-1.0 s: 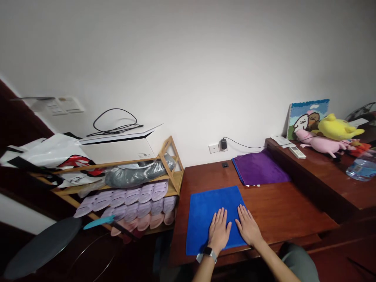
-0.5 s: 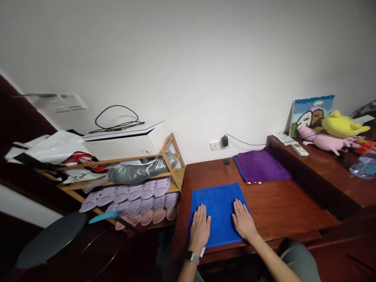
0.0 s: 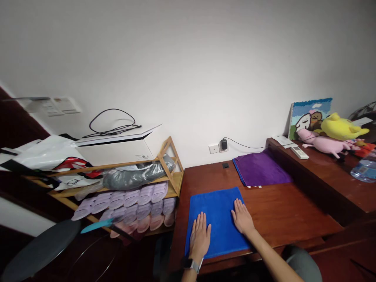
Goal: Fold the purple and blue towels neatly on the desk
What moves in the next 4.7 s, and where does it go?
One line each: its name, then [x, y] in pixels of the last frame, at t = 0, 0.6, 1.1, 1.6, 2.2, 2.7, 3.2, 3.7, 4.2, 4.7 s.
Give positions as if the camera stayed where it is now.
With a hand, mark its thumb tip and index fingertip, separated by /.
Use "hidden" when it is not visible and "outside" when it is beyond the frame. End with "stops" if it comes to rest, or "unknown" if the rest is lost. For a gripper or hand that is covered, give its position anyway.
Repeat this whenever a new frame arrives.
left hand: [209, 225]/[206, 212] [221, 210]/[219, 198] [200, 202]/[198, 194] [229, 200]/[228, 190] [208, 198]/[207, 190] [228, 200]/[227, 192] [228, 196]/[227, 189] [197, 200]/[195, 192] [212, 202]/[210, 194] [225, 219]/[225, 206]
right hand: [231, 210]/[234, 201] [231, 201]/[234, 192] [231, 201]/[234, 192] [231, 201]/[234, 192] [231, 200]/[234, 192] [230, 196]/[232, 188] [230, 196]/[232, 188] [229, 196]/[232, 188] [229, 196]/[232, 188] [230, 205]/[230, 195]

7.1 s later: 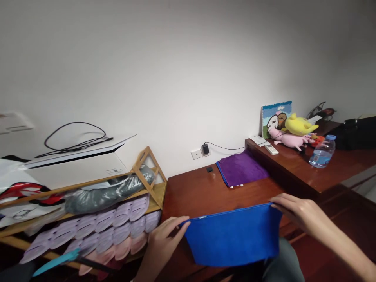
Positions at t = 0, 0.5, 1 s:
blue towel: [233, 235] [245, 176] [238, 162]
left hand: [186, 224]/[188, 220] [217, 161]/[216, 161] [226, 175]/[228, 175]
right hand: [275, 207]/[268, 204] [267, 150]/[264, 150] [261, 165]/[259, 163]

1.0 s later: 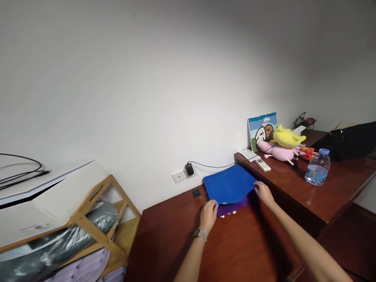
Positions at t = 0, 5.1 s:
left hand: [216, 204]/[219, 204] [169, 278]/[172, 273]

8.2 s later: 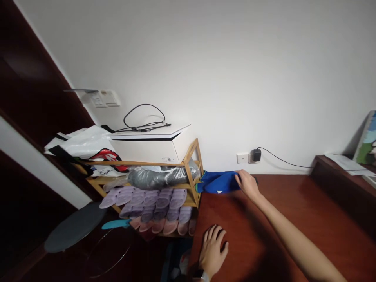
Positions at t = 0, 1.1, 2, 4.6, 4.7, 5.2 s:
blue towel with white tag: [223, 183] outside outside [277, 264] [277, 266] [276, 268]
left hand: [224, 244]/[227, 232] [251, 257]/[256, 253] outside/[263, 258] outside/[193, 281] outside outside
right hand: [236, 176]/[235, 175] [314, 279]/outside outside outside outside outside

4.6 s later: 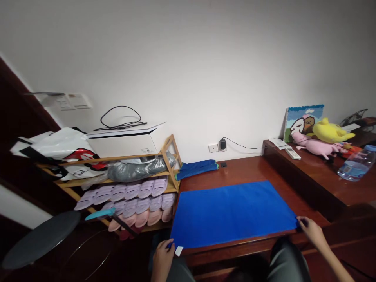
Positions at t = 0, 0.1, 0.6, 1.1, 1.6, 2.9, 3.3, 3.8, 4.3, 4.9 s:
left hand: [172, 242]/[174, 240] [172, 243]/[175, 241] [171, 249]/[174, 242] [170, 247]/[172, 237] [189, 200]/[189, 192] [189, 200]/[187, 192] stops
right hand: [299, 220]/[297, 220] [298, 221]/[297, 221] [277, 220]/[275, 217] [249, 218]/[247, 206] [242, 212]/[243, 204] [257, 185]/[262, 179] [199, 199]/[200, 190] [266, 187]/[269, 181] [242, 184]/[244, 178] [237, 190]/[238, 183]

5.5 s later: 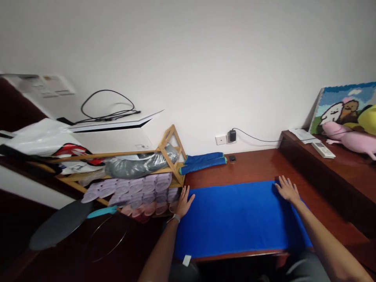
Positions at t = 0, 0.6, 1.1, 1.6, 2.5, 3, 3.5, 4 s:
left hand: [192, 194]/[188, 186] [200, 229]/[201, 215] [200, 228]/[201, 213] [198, 205]/[197, 195] [198, 204]/[195, 193] [198, 203]/[195, 193] [197, 194]/[196, 187] [198, 196]/[196, 187]
right hand: [276, 183]/[278, 177] [204, 229]/[203, 214] [295, 215]/[297, 204] [247, 203]/[247, 192] [235, 196]/[235, 186] [287, 188]/[290, 180] [233, 194]/[232, 184] [281, 189]/[283, 180]

